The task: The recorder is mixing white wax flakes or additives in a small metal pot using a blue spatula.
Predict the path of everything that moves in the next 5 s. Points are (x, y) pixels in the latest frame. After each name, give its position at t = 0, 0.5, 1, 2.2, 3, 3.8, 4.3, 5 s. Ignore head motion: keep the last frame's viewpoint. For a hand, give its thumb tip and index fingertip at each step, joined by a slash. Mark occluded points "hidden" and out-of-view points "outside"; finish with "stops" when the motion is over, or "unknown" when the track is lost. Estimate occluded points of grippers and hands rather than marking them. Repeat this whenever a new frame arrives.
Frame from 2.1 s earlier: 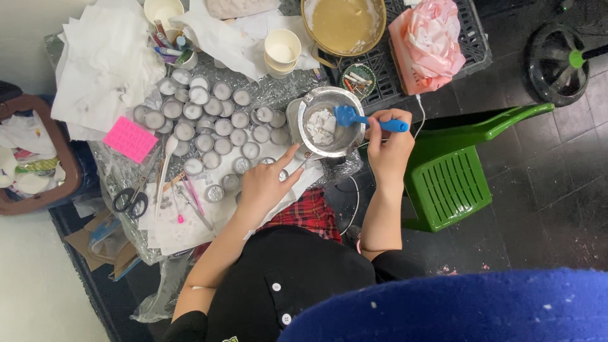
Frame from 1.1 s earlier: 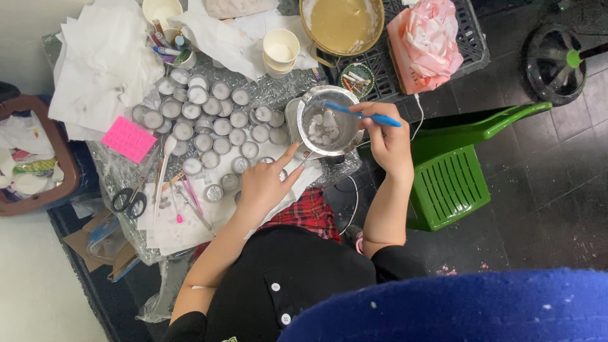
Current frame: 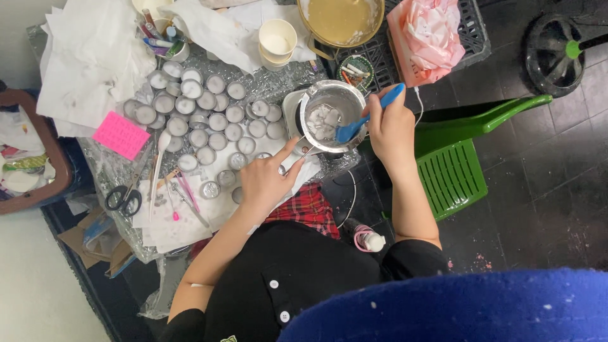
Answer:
blue spatula: (369, 116) (355, 133) (352, 113) (374, 121) (345, 115) (351, 128) (352, 129) (374, 138)
right hand: (373, 96)/(379, 98) (360, 119)/(352, 132) (366, 99)/(356, 110) (376, 123)/(383, 111) (350, 117)/(346, 115) (352, 130)/(351, 130) (353, 131)/(351, 132) (383, 131)/(382, 132)

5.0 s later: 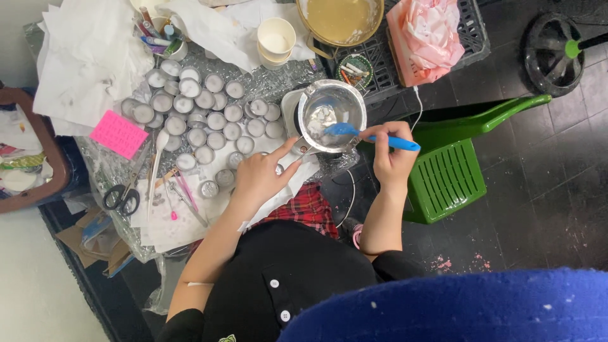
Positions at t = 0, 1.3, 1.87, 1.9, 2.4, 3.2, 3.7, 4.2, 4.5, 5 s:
blue spatula: (372, 137) (367, 129) (364, 139) (360, 137) (370, 135) (359, 126) (355, 132) (368, 132) (366, 135) (365, 129)
right hand: (380, 129)/(380, 130) (370, 116)/(367, 124) (368, 118)/(363, 130) (364, 120)/(361, 131) (376, 112)/(370, 127) (360, 111)/(362, 121) (355, 118)/(356, 126) (376, 109)/(369, 126) stops

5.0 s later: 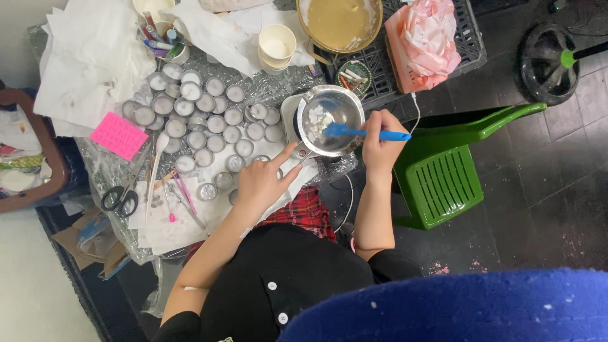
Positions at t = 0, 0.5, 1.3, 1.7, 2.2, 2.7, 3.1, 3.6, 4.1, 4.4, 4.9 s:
blue spatula: (366, 133) (355, 138) (353, 135) (365, 132) (372, 136) (381, 143) (365, 135) (365, 138) (361, 135) (357, 132) (367, 124)
right hand: (374, 112)/(365, 129) (357, 123)/(357, 131) (354, 121)/(355, 129) (368, 114)/(365, 125) (385, 119)/(374, 128) (400, 127)/(386, 138) (381, 120)/(374, 128) (387, 126)/(376, 134) (384, 126)/(375, 133) (364, 121)/(361, 125) (362, 118)/(369, 121)

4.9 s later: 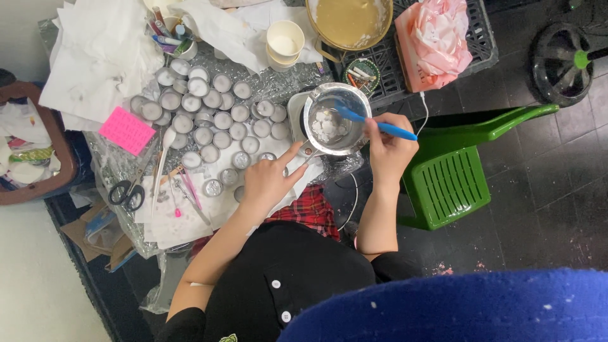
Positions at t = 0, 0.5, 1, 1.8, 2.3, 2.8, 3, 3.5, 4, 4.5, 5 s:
blue spatula: (374, 123) (363, 107) (350, 114) (363, 110) (375, 121) (378, 126) (377, 132) (372, 135) (368, 140) (377, 136) (371, 141)
right hand: (370, 118)/(376, 121) (360, 98)/(364, 101) (345, 112)/(345, 113) (360, 107)/(363, 106) (376, 105)/(379, 112) (372, 118)/(387, 118) (371, 128)/(389, 122) (378, 129)/(385, 126) (374, 133)/(379, 129) (387, 130)/(393, 128) (381, 132)/(385, 129)

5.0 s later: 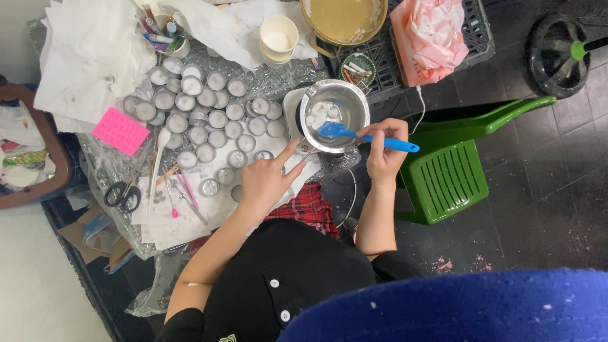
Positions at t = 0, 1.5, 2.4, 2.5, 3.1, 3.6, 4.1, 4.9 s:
blue spatula: (368, 139) (378, 140) (357, 123) (346, 120) (357, 133) (374, 131) (359, 123) (359, 129)
right hand: (378, 130)/(381, 126) (390, 135)/(392, 132) (352, 115)/(360, 114) (342, 114)/(352, 113) (366, 124)/(366, 121) (387, 120)/(387, 119) (368, 112)/(372, 111) (365, 120)/(370, 120)

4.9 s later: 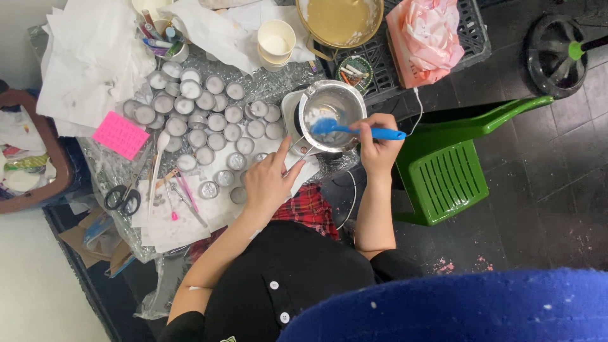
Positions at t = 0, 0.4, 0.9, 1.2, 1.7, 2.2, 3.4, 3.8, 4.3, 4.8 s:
blue spatula: (357, 130) (363, 129) (354, 137) (354, 134) (362, 138) (368, 139) (368, 138) (357, 131) (363, 138) (370, 137)
right hand: (363, 122)/(368, 121) (369, 117)/(368, 124) (357, 122)/(359, 132) (355, 121)/(359, 131) (363, 120)/(366, 132) (375, 118)/(372, 129) (379, 116)/(372, 130) (362, 114)/(360, 124) (371, 118)/(365, 130) (382, 116)/(373, 130)

